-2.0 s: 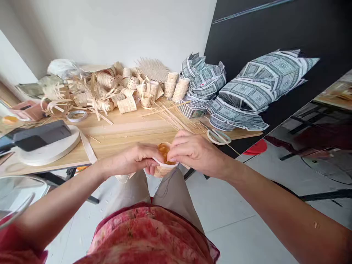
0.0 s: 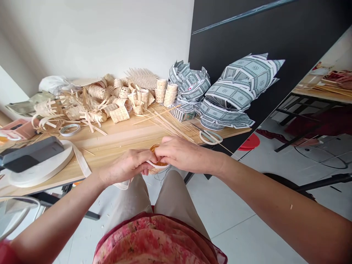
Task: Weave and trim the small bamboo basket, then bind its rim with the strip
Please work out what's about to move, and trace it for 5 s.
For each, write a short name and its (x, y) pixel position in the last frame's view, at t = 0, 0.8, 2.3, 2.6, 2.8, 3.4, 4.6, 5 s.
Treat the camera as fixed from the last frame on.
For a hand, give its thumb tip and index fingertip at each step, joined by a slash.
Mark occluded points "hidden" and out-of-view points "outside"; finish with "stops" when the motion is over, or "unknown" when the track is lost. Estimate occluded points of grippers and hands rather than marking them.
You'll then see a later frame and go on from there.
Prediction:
small woven bamboo basket: (158, 159) (154, 143) (116, 127) (130, 134) (145, 139) (147, 138) (152, 142) (148, 139)
white binding strip: (122, 185) (121, 181) (114, 174) (110, 177) (84, 179) (87, 181) (102, 186) (99, 185)
needle with dark thread: (159, 176) (163, 153) hidden hidden (181, 147) (148, 150) (160, 157) (156, 159)
left hand: (152, 164)/(155, 168) (151, 150)/(158, 147) (117, 134)/(121, 133) (124, 134)/(124, 137) (137, 139)/(134, 142) (144, 145)/(142, 146) (150, 155)/(158, 156) (147, 153)/(154, 152)
right hand: (160, 157)/(162, 165) (172, 147)/(167, 153) unknown

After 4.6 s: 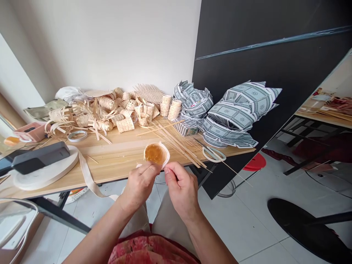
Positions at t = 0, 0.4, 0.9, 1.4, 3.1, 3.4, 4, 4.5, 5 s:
small woven bamboo basket: (156, 155) (153, 152) (155, 155) (160, 164) (158, 175) (166, 177) (168, 180) (171, 162) (164, 169)
white binding strip: (105, 195) (102, 194) (99, 194) (99, 192) (116, 200) (99, 192) (102, 192) (104, 192) (126, 195)
needle with dark thread: (163, 171) (159, 172) (164, 161) (169, 166) (256, 154) hidden hidden hidden hidden
left hand: (153, 167)/(161, 169) (150, 165)/(157, 165) (152, 169)/(159, 168) (156, 178)/(161, 184) (159, 175)/(158, 175) (168, 177)/(167, 169) (157, 178)/(158, 171) (152, 177)/(157, 174) (148, 166)/(150, 165)
right hand: (167, 167)/(163, 175) (163, 168)/(161, 176) (169, 160)/(165, 164) (175, 153)/(174, 161) (267, 136)/(276, 136) (180, 168)/(180, 166) (177, 177)/(178, 184) (178, 170)/(176, 179) (172, 169)/(172, 175)

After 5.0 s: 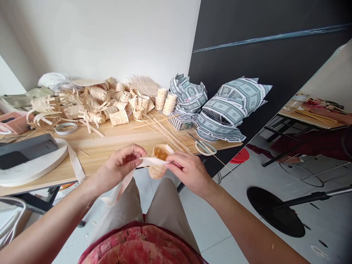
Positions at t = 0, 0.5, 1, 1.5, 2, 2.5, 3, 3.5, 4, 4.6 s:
small woven bamboo basket: (159, 162) (152, 175) (155, 170) (156, 172) (154, 174) (155, 157) (145, 137) (142, 127) (137, 124) (137, 126)
white binding strip: (121, 188) (112, 185) (114, 181) (118, 178) (120, 175) (128, 161) (131, 154) (130, 150) (126, 151) (126, 154)
left hand: (144, 159)/(145, 158) (149, 153)/(146, 152) (151, 150)/(149, 151) (153, 154)/(154, 155) (144, 147)/(154, 149) (155, 133)/(152, 138) (140, 131)/(143, 128) (134, 123)/(133, 123) (128, 123)/(127, 123) (127, 127)/(126, 125)
right hand: (167, 162)/(167, 168) (159, 163)/(165, 168) (162, 161)/(168, 166) (164, 161)/(170, 166) (161, 158)/(165, 160) (160, 145)/(162, 144) (149, 119)/(147, 119) (153, 132)/(151, 135) (206, 142)/(203, 144) (205, 146)/(204, 142)

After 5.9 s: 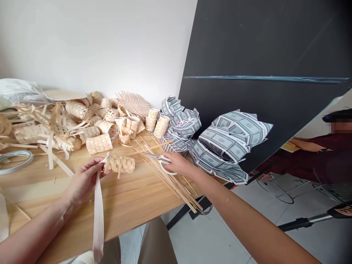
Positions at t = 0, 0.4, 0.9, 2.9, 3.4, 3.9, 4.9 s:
small woven bamboo basket: (120, 164) (120, 164) (118, 165) (126, 176) (123, 175) (121, 180) (124, 188)
white binding strip: (98, 213) (98, 212) (97, 212) (93, 219) (93, 218) (93, 221) (93, 224)
white-handled scissors: (162, 161) (163, 166) (163, 166) hidden (139, 199) (146, 201) (145, 211)
left hand: (107, 164)/(105, 163) (106, 162)/(105, 162) (106, 163)/(103, 161) (109, 171)/(113, 168) (107, 168)/(111, 166) (108, 177)/(113, 172) (111, 181)/(117, 179)
right hand: (166, 165)/(163, 162) (180, 161)/(174, 164) (178, 165)/(174, 168) unknown

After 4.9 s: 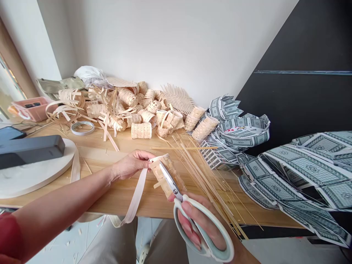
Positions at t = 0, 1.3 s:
right hand: (180, 201)/(168, 201) (188, 206)/(171, 207)

